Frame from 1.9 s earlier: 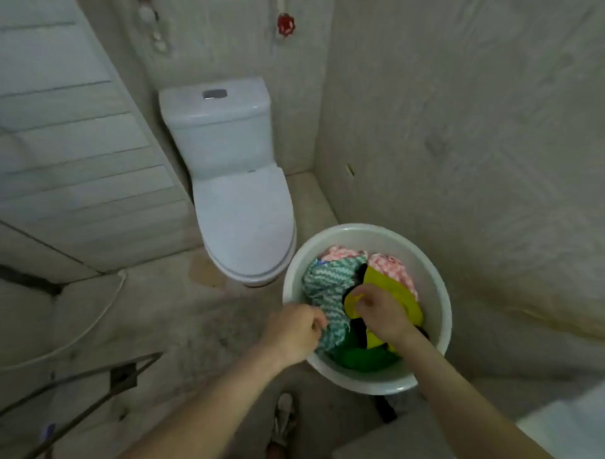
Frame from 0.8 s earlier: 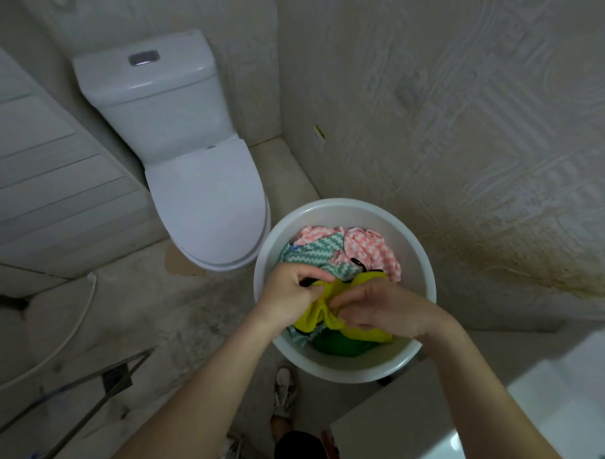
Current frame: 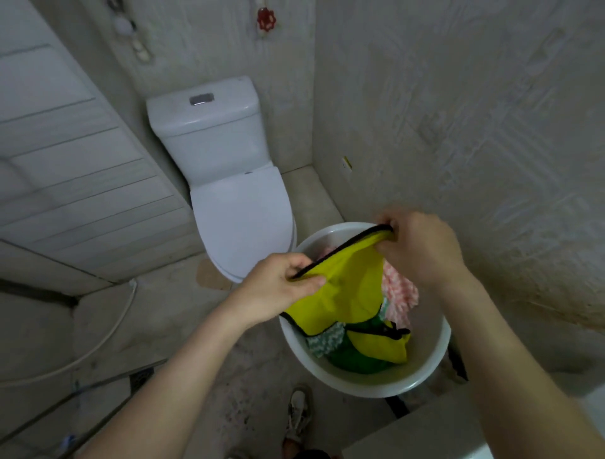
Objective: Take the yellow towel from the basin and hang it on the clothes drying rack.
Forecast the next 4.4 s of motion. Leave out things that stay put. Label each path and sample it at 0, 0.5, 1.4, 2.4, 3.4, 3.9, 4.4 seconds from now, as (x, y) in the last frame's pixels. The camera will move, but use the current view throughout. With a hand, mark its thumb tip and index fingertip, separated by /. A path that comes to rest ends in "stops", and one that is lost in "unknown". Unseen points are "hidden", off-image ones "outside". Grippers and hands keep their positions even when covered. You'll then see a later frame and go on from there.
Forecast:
yellow towel with black trim: (342, 284) (223, 223) hidden hidden hidden outside outside
left hand: (324, 279)/(322, 280) (214, 199)/(217, 166) unknown
right hand: (385, 242)/(381, 231) (293, 121)/(282, 138) outside unknown

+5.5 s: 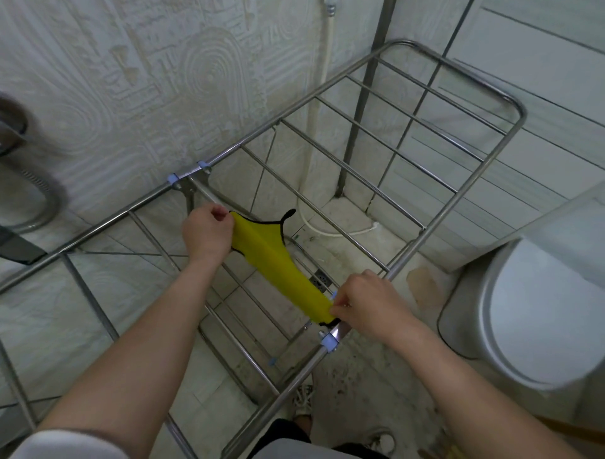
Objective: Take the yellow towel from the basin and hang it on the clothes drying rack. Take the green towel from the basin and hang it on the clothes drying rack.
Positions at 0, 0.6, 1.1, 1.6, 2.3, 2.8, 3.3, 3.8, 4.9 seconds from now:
yellow towel with black trim: (278, 265) (284, 269) (288, 276) (279, 279) stops
left hand: (227, 213)/(229, 212) (289, 252)/(255, 217) (292, 244)/(265, 213) (435, 263)/(444, 259) outside outside outside outside (571, 218)/(575, 199)
right hand: (328, 302)/(335, 310) (314, 306)/(324, 299) (359, 289)/(353, 281) (504, 317)/(489, 307) outside outside outside outside outside/(596, 290)

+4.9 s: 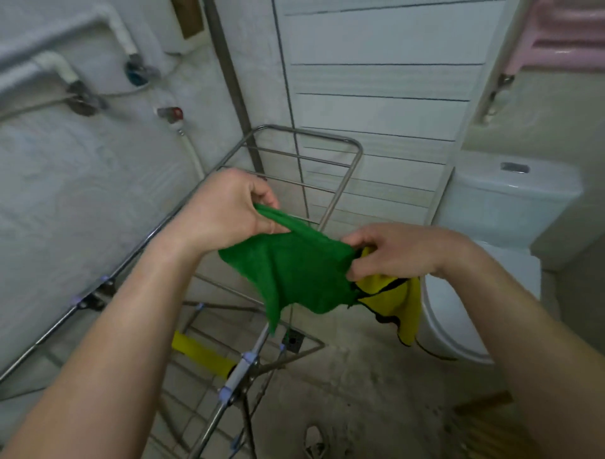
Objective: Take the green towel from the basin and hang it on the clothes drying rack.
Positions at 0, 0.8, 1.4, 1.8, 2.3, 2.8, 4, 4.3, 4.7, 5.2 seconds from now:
yellow towel with black trim: (392, 299) (257, 250) (250, 344) (242, 350) (259, 299) (257, 303) (281, 310) (271, 313) (276, 313) (261, 294)
solid green towel: (293, 267) (195, 210) (209, 304) (227, 299) (218, 295) (212, 292) (211, 293) (211, 286) (211, 290) (228, 291)
left hand: (288, 233)/(280, 221) (150, 184)/(163, 173) (162, 304)/(189, 300) (184, 314)/(206, 313) (191, 266)/(185, 269) (161, 259)/(162, 261) (265, 308)/(261, 311) (256, 301)/(255, 291) (263, 318)/(261, 303) (276, 297)/(285, 296)
right hand: (341, 274)/(330, 271) (239, 216)/(238, 206) (245, 323)/(228, 317) (239, 346)/(206, 329) (258, 301)/(254, 298) (263, 304)/(263, 303) (271, 297)/(267, 291) (258, 294)/(261, 294) (262, 303)/(268, 302) (266, 276)/(257, 273)

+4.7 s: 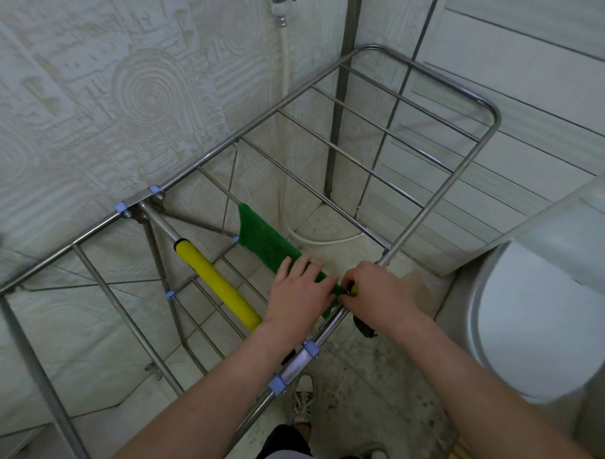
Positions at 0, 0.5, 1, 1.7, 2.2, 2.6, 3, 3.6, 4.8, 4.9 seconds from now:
yellow towel with black trim: (362, 317) (369, 295) (361, 253) (314, 203) (314, 210) (352, 212) (329, 235) (341, 231) stops
solid green towel: (276, 248) (300, 255) stops
left hand: (329, 302)/(330, 283) (382, 309)/(383, 303) (359, 266)/(362, 270) (255, 144)/(269, 138) (291, 129)/(294, 123) (333, 145)/(334, 142) (300, 175)/(293, 170) (305, 173)/(308, 174) (330, 207)/(340, 203) (329, 205)/(340, 201)
right hand: (337, 289)/(343, 288) (375, 275)/(364, 267) (454, 193)/(447, 197) (384, 208)/(388, 203) (385, 204)/(375, 199) (406, 201)/(398, 197) (363, 227)/(363, 227) (375, 235)/(376, 232) (388, 253)/(377, 239) (387, 253)/(378, 239)

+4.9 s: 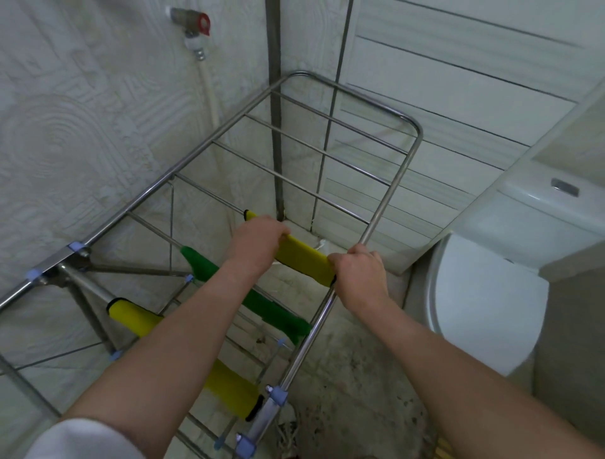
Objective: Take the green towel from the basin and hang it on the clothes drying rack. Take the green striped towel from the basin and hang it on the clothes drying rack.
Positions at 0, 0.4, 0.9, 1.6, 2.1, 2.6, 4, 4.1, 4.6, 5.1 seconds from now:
green and white zigzag striped towel: hidden hidden hidden hidden outside outside (587, 435) outside outside outside
left hand: (276, 234)/(288, 228) (277, 235)/(286, 232) (379, 272)/(385, 268) outside outside outside (560, 445)/outside (523, 449)/outside outside outside
right hand: (340, 274)/(330, 260) (336, 274)/(330, 257) (427, 304)/(414, 294) outside outside outside outside/(599, 416) outside/(544, 412) outside outside

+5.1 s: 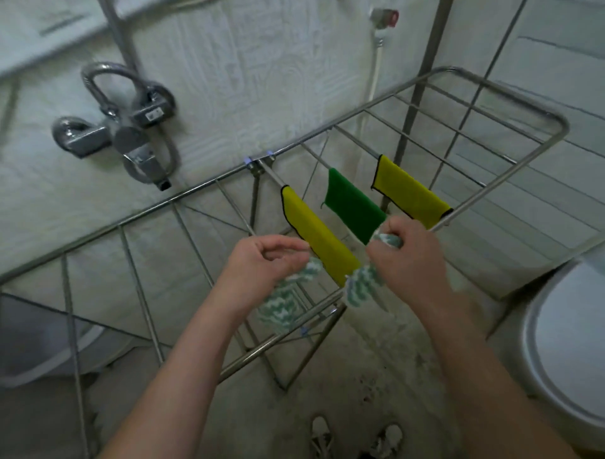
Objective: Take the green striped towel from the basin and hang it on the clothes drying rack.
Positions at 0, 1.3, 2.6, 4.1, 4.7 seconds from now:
green and white zigzag striped towel: (285, 295) (279, 274) (257, 275) stops
green and white zigzag striped towel: (369, 274) (344, 271) (320, 266) (198, 309) (231, 313)
left hand: (310, 256)/(312, 248) (235, 258)/(243, 262) (290, 256)/(296, 250) (152, 289)/(145, 276) (171, 295)/(187, 289)
right hand: (371, 241)/(385, 250) (293, 232)/(303, 236) (294, 247)/(293, 225) (249, 294)/(248, 300) (232, 268)/(234, 275)

